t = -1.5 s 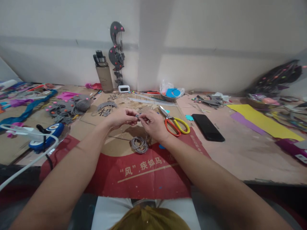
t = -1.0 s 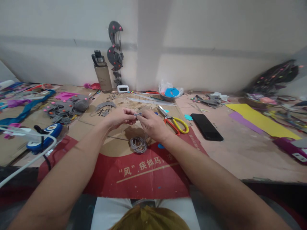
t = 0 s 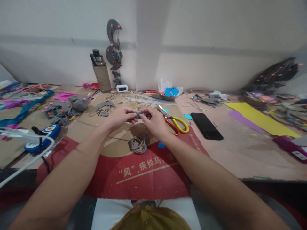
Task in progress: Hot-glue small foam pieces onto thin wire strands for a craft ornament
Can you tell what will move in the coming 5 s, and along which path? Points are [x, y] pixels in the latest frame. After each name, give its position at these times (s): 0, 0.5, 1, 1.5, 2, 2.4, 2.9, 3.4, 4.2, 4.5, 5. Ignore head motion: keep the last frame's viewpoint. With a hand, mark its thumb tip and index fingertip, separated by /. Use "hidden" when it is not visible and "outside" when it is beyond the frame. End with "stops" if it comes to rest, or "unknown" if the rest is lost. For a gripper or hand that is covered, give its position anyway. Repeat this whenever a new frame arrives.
small gray foam piece: [139, 114] [138, 114] [141, 113] [140, 114] [139, 113] [141, 115] [140, 115] [142, 115] [134, 105] [132, 103] [137, 105]
left hand: [139, 116]/[141, 116] [138, 116]/[139, 116] [141, 115]/[140, 113] [140, 117]/[139, 114] [139, 117]/[139, 114] [140, 117]/[140, 115] [141, 115]/[139, 113] [142, 117]/[142, 113] [137, 108]/[133, 109] [133, 106]/[131, 107] [139, 108]/[135, 111]
right hand: [141, 115]/[140, 114] [140, 115]/[140, 115] [142, 112]/[143, 113] [142, 114]/[142, 114] [141, 113]/[141, 113] [142, 114]/[142, 115] [142, 112]/[141, 112] [142, 114]/[144, 116] [160, 107]/[161, 111] [152, 121]/[155, 120] [141, 112]/[142, 117]

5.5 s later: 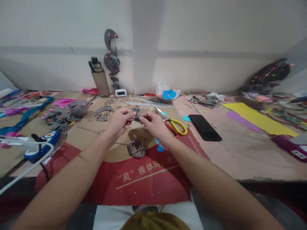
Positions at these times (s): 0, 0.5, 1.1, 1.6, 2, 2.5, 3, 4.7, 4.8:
small gray foam piece: [136, 111] [137, 111] [130, 113] [129, 125] [131, 122] [138, 121] [135, 130] [130, 133] [130, 133]
blue hot glue gun: [138, 119] [138, 119] [138, 119] [138, 119] [138, 119] [138, 119] [138, 119] [148, 105] [147, 105]
left hand: [138, 113]/[135, 116] [138, 113]/[135, 115] [131, 115]/[130, 118] [128, 125]/[128, 127] [131, 122]/[129, 125] [135, 119]/[134, 122] [132, 120]/[130, 123] [129, 111]/[126, 115] [129, 111]/[126, 114]
right hand: [140, 117]/[140, 120] [140, 118]/[141, 119] [140, 117]/[142, 120] [144, 115]/[145, 119] [143, 117]/[143, 119] [140, 119]/[143, 121] [139, 123]/[140, 125] [149, 116]/[146, 106] [147, 116]/[145, 106]

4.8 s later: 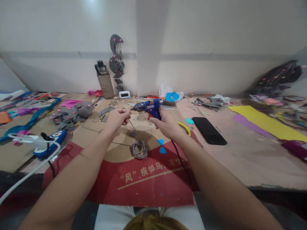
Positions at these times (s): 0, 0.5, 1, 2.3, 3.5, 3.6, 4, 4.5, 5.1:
blue hot glue gun: [151, 107] [151, 106] [151, 106] hidden [149, 123] stops
left hand: [132, 112]/[130, 116] [132, 113]/[130, 115] [132, 113]/[130, 115] [134, 111]/[132, 113] [144, 119]/[142, 122] [144, 119]/[142, 121] [146, 121]/[144, 123] [146, 119]/[144, 125] [145, 118]/[141, 122]

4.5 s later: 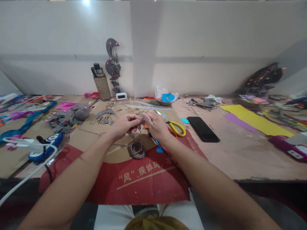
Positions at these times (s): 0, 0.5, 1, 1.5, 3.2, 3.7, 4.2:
scissors with yellow and orange handles: [171, 126] [171, 126] [171, 126] [171, 126] [165, 126] [154, 127] [152, 129]
left hand: [143, 119]/[141, 125] [141, 118]/[138, 123] [144, 120]/[141, 123] [145, 119]/[142, 123] [138, 114]/[136, 116] [134, 110]/[131, 112] [135, 112]/[129, 115]
right hand: [143, 114]/[147, 124] [150, 110]/[144, 114] [143, 115]/[145, 122] [143, 115]/[145, 122] [167, 131]/[170, 125] [159, 133]/[154, 117] [155, 135]/[152, 122]

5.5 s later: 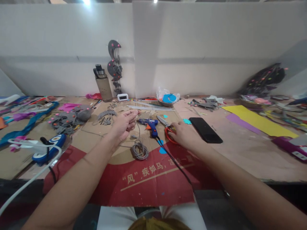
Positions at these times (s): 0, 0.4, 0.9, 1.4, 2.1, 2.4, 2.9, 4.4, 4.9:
small gray foam piece: [133, 137] [133, 137] [133, 137] [135, 137] [143, 120] [144, 121] [142, 117] [140, 113] [135, 112]
scissors with yellow and orange handles: [168, 128] [178, 131] stops
left hand: [139, 111]/[141, 113] [143, 114]/[141, 119] [139, 111]/[142, 119] [134, 139]/[134, 135] [143, 121]/[140, 118] [143, 120]/[142, 122] [140, 117]/[138, 118] [140, 116]/[137, 116] [134, 114]/[130, 113]
right hand: [169, 130]/[171, 127] [143, 115]/[140, 113] [148, 110]/[148, 112] [149, 114]/[151, 117] [144, 119]/[144, 120] [146, 120]/[145, 122] [146, 118]/[146, 120] [145, 118]/[146, 118] [135, 133]/[138, 136]

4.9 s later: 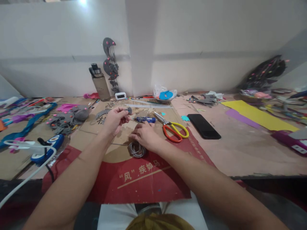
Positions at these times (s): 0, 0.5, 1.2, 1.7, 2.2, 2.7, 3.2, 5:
small gray foam piece: [130, 111] [130, 112] [134, 113] [129, 110] [125, 108] stops
blue hot glue gun: [148, 120] [148, 120] [147, 122] [149, 108] [142, 107] stops
left hand: [130, 112]/[127, 111] [131, 113]/[128, 112] [133, 114]/[132, 115] [127, 111]/[128, 112] [124, 108]/[124, 111] stops
right hand: [132, 131]/[135, 135] [145, 118]/[146, 122] [146, 126]/[153, 123] [150, 117]/[149, 112] [145, 119]/[143, 113] stops

